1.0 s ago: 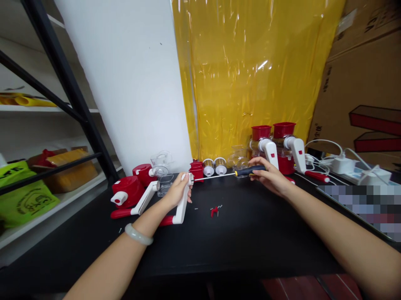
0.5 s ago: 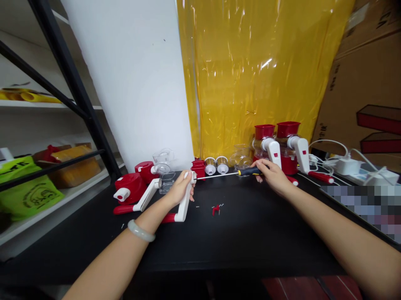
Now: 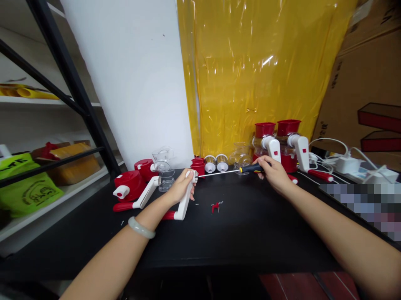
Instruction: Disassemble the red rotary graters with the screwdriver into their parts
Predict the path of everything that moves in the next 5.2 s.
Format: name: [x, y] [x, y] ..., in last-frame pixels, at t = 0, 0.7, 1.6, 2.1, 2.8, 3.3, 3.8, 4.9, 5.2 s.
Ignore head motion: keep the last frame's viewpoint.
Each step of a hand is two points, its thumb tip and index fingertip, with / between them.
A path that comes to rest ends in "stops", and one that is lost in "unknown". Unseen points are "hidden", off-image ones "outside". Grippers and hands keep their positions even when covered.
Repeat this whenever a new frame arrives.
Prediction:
black and yellow screwdriver: [241, 170] [244, 172] [241, 181] [242, 181] [243, 181] [246, 176] [241, 172] [238, 179] [239, 181]
white crank arm with red grip: [184, 203] [185, 204] [182, 210] [180, 215] [180, 216] [181, 213] [182, 209] [189, 211] [185, 211]
left hand: [196, 173]/[195, 177] [197, 173]/[196, 178] [201, 187]/[198, 187] [208, 204]/[206, 199] [206, 204]/[204, 203] [207, 198]/[204, 197] [201, 189]/[192, 188] [198, 172]/[200, 183] [195, 172]/[198, 182]
right hand: [257, 159]/[256, 165] [259, 161]/[258, 166] [254, 167]/[255, 172] [256, 167]/[256, 171] [256, 167]/[257, 170] [262, 163]/[261, 166] [254, 163]/[255, 169] [245, 177]/[243, 176] [203, 187]/[205, 196]

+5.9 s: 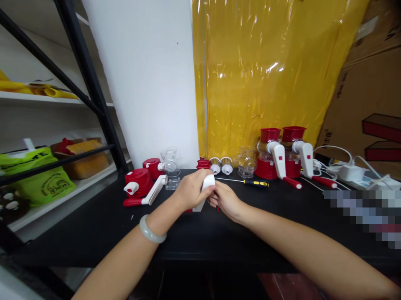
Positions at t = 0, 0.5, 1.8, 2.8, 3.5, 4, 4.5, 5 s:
white crank cover plate: [205, 197] [205, 193] [214, 188] [195, 175] [160, 194] stops
left hand: [214, 186]/[213, 176] [210, 180]/[210, 175] [205, 179]/[200, 183] [193, 178]/[194, 173] [159, 196]/[160, 193] [162, 190]/[161, 184] unknown
right hand: [208, 184]/[213, 192] [208, 183]/[214, 192] [222, 173]/[225, 181] [220, 172]/[219, 181] [216, 176]/[216, 184] stops

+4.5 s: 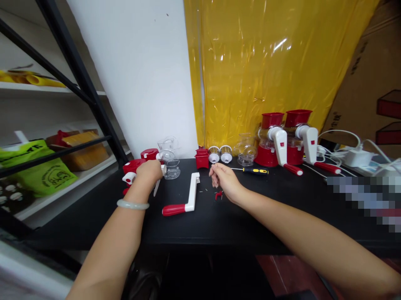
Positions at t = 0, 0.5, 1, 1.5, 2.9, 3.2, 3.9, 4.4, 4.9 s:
white crank arm with red grip: [192, 195] [192, 195] [192, 195] [192, 195] [197, 184] stops
right hand: [211, 165]/[212, 175] [210, 166]/[211, 175] [210, 166]/[211, 176] [210, 167]/[211, 177] [208, 183]/[207, 182] stops

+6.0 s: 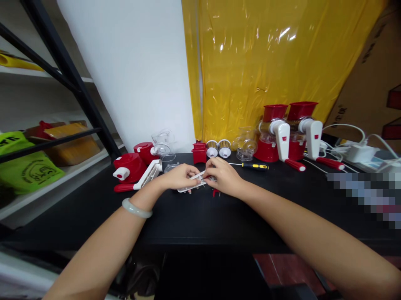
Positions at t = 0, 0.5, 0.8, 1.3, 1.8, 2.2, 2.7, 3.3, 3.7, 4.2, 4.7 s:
white crank arm with red grip: [194, 182] [194, 181] [194, 181] [194, 182] [195, 181] [196, 180] [197, 179] [196, 180] [197, 174] stops
left hand: [202, 183]/[201, 182] [202, 183]/[201, 182] [202, 183]/[200, 183] [204, 183]/[200, 183] [201, 185]/[201, 183] [201, 183]/[201, 181] [201, 181]/[201, 180] [203, 178]/[201, 180] [200, 176]/[198, 177] [199, 176]/[198, 176] [203, 177]/[202, 176]
right hand: [205, 178]/[204, 178] [205, 178]/[204, 178] [205, 178]/[204, 178] [205, 178]/[204, 179] [205, 179]/[204, 179] [206, 178]/[204, 178] [205, 177]/[204, 177] [204, 178]/[204, 178] [207, 180]/[206, 179] [208, 175]/[208, 176] [208, 172]/[205, 164]

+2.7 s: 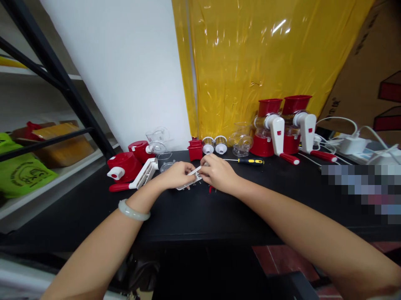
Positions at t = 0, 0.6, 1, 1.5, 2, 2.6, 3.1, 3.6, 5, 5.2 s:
white crank arm with red grip: [193, 178] [192, 178] [193, 172] [194, 171] [196, 172] [197, 173] [196, 174] [196, 174] [195, 176] [185, 163]
small red plastic clip: hidden hidden hidden [198, 171] [202, 171] [203, 173] [202, 173] hidden [204, 181] [204, 181]
left hand: [197, 179]/[197, 178] [199, 176]/[197, 178] [196, 174]/[194, 175] [195, 174]/[194, 174] [198, 175]/[198, 174] [199, 177]/[203, 173] [198, 177]/[202, 175] [200, 178]/[204, 174] [201, 179]/[197, 180] [186, 166]/[181, 169]
right hand: [201, 175]/[200, 175] [200, 176]/[200, 175] [203, 178]/[202, 177] [204, 173]/[203, 174] [204, 170]/[201, 161] [202, 173]/[201, 166] [206, 173]/[200, 166] [204, 173]/[200, 167] [205, 169]/[203, 164] [203, 166]/[202, 154]

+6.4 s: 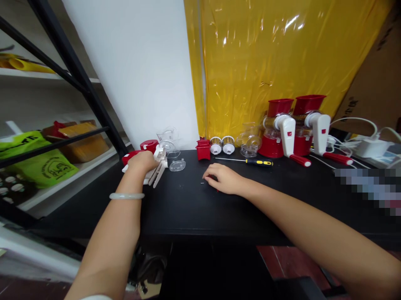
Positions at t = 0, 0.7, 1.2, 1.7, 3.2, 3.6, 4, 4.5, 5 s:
white crank arm with red grip: [154, 164] [154, 165] [153, 168] [154, 164] [152, 169] [155, 169] [155, 169] [153, 171] [145, 166]
left hand: [160, 164]/[153, 164] [160, 166]/[155, 166] [157, 170]/[152, 170] [159, 165]/[152, 165] [162, 166]/[154, 166] [159, 176]/[157, 163] [159, 175]/[155, 164] [167, 163]/[151, 157] [186, 151]/[185, 139]
right hand: [208, 179]/[205, 181] [208, 179]/[205, 181] [208, 179]/[206, 182] [208, 180]/[205, 182] [208, 180]/[205, 183] [207, 180]/[205, 183] [208, 180]/[205, 183] [207, 180]/[205, 182] [223, 151]/[221, 146]

